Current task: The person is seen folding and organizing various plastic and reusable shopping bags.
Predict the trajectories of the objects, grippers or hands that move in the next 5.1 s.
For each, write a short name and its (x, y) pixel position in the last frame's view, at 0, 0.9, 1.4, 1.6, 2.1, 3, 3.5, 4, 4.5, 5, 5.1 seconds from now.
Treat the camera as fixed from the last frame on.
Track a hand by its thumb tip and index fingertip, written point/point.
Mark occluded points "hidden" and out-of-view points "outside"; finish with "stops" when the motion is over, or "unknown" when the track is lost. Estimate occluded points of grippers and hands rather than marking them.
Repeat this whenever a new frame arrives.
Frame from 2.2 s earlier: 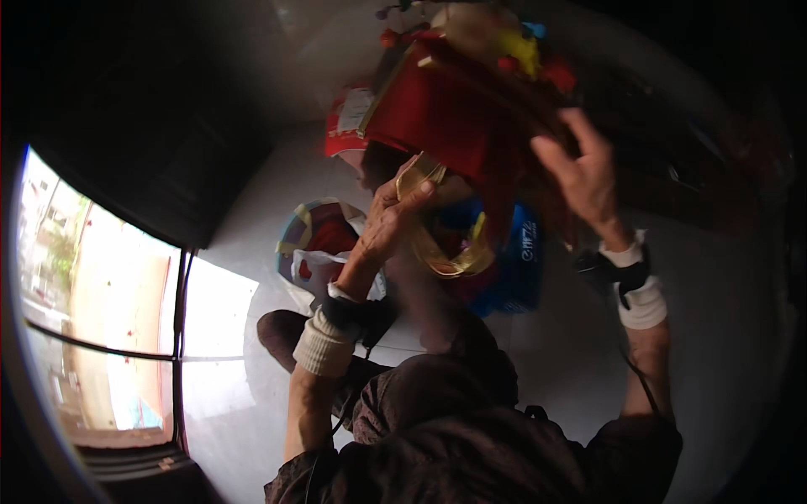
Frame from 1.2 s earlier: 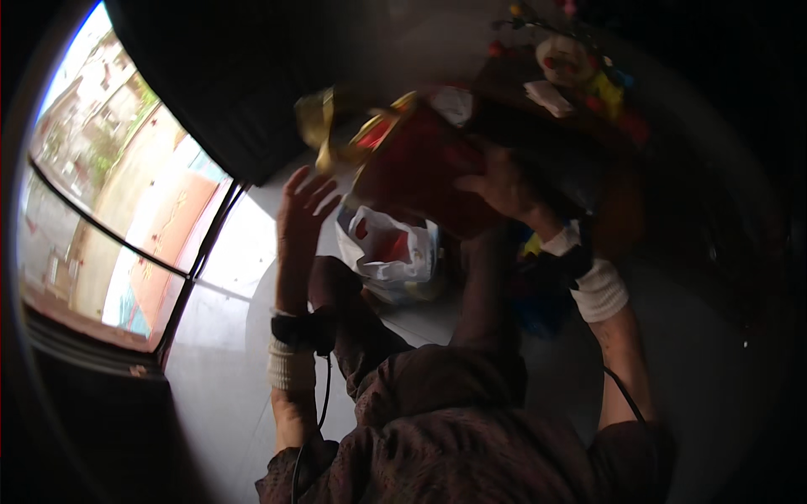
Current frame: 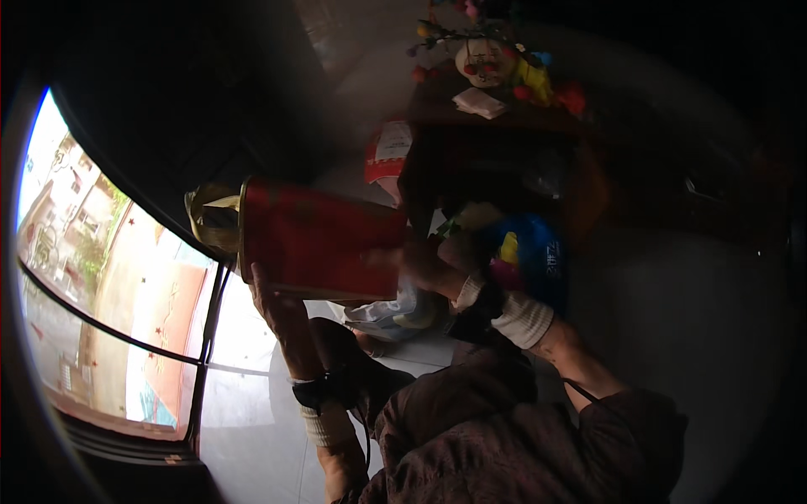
red gift bag with gold handles: (322, 242) (449, 99) hidden hidden hidden (437, 107) stops
pink plastic bag: (504, 275) (504, 275) (504, 275) (504, 275) (487, 275) (347, 247) (258, 268) (232, 286) (356, 353) (364, 369) (362, 363)
left hand: (250, 268)/(257, 246) (347, 301)/(351, 300) (352, 285)/(358, 289) (358, 290)/(362, 293) (353, 301)/(357, 304) (380, 262)/(368, 244) (246, 294)/(250, 279) (215, 356)/(219, 347) (332, 391)/(323, 376) (303, 399)/(304, 390) (301, 396)/(301, 387)
right hand: (365, 255)/(361, 232) (465, 112)/(465, 116) (527, 229)/(531, 231) (525, 281)/(524, 277) (514, 291)/(515, 291) (299, 220)/(299, 216) (319, 210)/(310, 179) (297, 227)/(293, 224) (398, 297)/(379, 287) (392, 328)/(356, 316) (407, 337)/(364, 323)

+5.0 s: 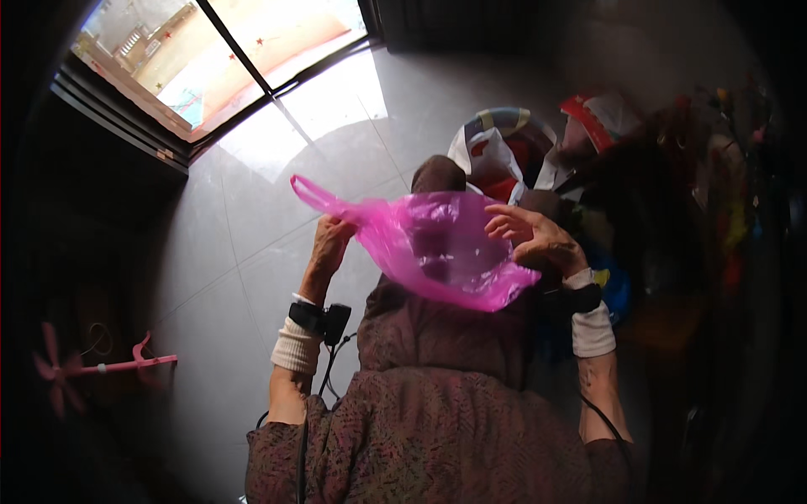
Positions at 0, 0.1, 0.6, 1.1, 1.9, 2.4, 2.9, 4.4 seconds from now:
pink plastic bag: (435, 249) (438, 242) (444, 240) (481, 156) (487, 210) (485, 233) (477, 235) (483, 242)
left hand: (354, 218)/(362, 210) (355, 212)/(362, 205) (328, 218)/(331, 190) (274, 167)/(271, 163) (325, 237)/(327, 231) (317, 209)/(322, 196) (383, 155)/(377, 156) (433, 171)/(433, 163)
right hand: (511, 256)/(488, 209) (510, 274)/(488, 222) (521, 254)/(519, 249) (631, 175)/(627, 164) (584, 254)/(576, 264) (579, 291)/(577, 292) (576, 178)/(574, 181) (587, 198)/(584, 200)

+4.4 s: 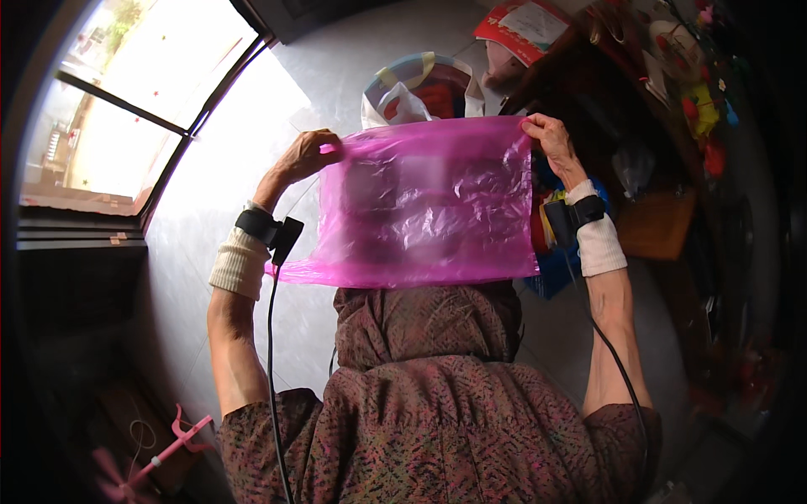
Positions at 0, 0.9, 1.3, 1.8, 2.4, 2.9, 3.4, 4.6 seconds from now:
pink plastic bag: (426, 204) (425, 203) (425, 207) (421, 204) (416, 206) (423, 205) (418, 192) (409, 174)
left hand: (344, 157)/(342, 149) (328, 159)/(326, 154) (348, 162)/(345, 152) (368, 144)/(367, 136) (378, 140)/(377, 126) (383, 144)/(382, 141) (306, 146)/(305, 145) (328, 125)/(322, 107)
right hand: (522, 123)/(519, 126) (481, 107)/(480, 97) (410, 128)/(393, 129) (405, 118)/(400, 117) (398, 121)/(395, 120) (416, 134)/(417, 129) (415, 119)/(418, 113) (363, 91)/(365, 88)

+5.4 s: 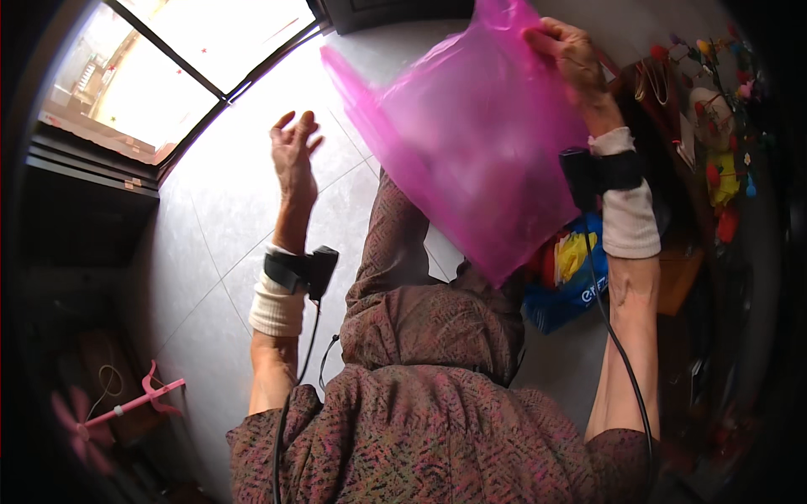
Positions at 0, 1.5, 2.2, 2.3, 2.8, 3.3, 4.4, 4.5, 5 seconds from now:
pink plastic bag: (477, 145) (467, 208) (464, 202) (460, 194) (439, 186) (440, 192) (445, 208) (445, 208) (450, 201)
left hand: (310, 116)/(305, 110) (398, 168)/(388, 164) (376, 197)/(371, 195) (350, 193)/(350, 193) (376, 238)/(355, 211) (353, 252)/(355, 253) (370, 187)/(368, 153) (368, 152)/(360, 118) (355, 145)/(353, 142)
right hand: (521, 36)/(516, 37) (549, 159)/(547, 154) (558, 159)/(559, 156) (555, 160)/(556, 156) (539, 191)/(540, 183) (546, 217)/(543, 214) (557, 199)/(553, 185) (565, 165)/(556, 147) (593, 175)/(586, 163)

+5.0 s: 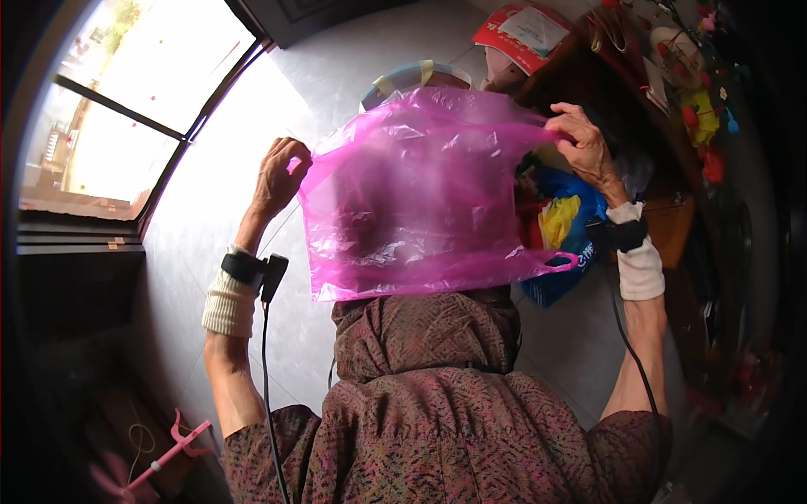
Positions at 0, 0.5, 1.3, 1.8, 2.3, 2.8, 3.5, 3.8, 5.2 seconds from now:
pink plastic bag: (414, 199) (426, 213) (427, 209) (399, 220) (414, 212) (413, 212) (415, 193) (420, 196) (424, 207)
left hand: (308, 162)/(305, 159) (306, 187)/(308, 181) (303, 172)/(303, 177) (296, 184)/(300, 182) (307, 159)/(308, 160) (313, 148)/(306, 141) (310, 130)/(316, 128) (318, 138)/(326, 140) (331, 156)/(334, 150)
right hand: (561, 141)/(551, 130) (597, 173)/(595, 157) (586, 147)/(587, 135) (421, 177)/(398, 160) (536, 174)/(534, 159) (431, 153)/(422, 150) (506, 125)/(514, 127) (510, 124)/(512, 126) (342, 89)/(343, 88)

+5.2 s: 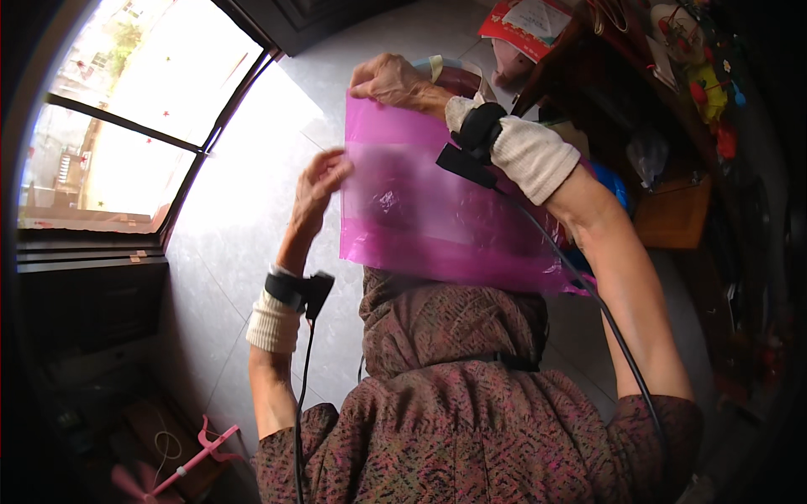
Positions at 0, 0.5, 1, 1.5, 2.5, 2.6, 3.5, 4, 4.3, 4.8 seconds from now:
pink plastic bag: (441, 202) (439, 197) (443, 197) (441, 200) (445, 201) (445, 204) (455, 198) (450, 203) (446, 182) (426, 15)
left hand: (346, 159)/(349, 152) (333, 120)/(340, 121) (337, 119)/(345, 121) (349, 117)/(353, 118) (339, 125)/(342, 128) (338, 125)/(341, 129) (404, 161)/(386, 124) (374, 219)/(361, 188) (418, 278)/(413, 256) (364, 82)/(374, 68)
right hand: (351, 93)/(352, 93) (459, 124)/(451, 127) (466, 113)/(463, 97) (416, 145)/(392, 136) (466, 136)/(464, 133) (471, 137)/(470, 134) (502, 120)/(506, 113) (431, 137)/(428, 126) (431, 112)/(429, 105) outside

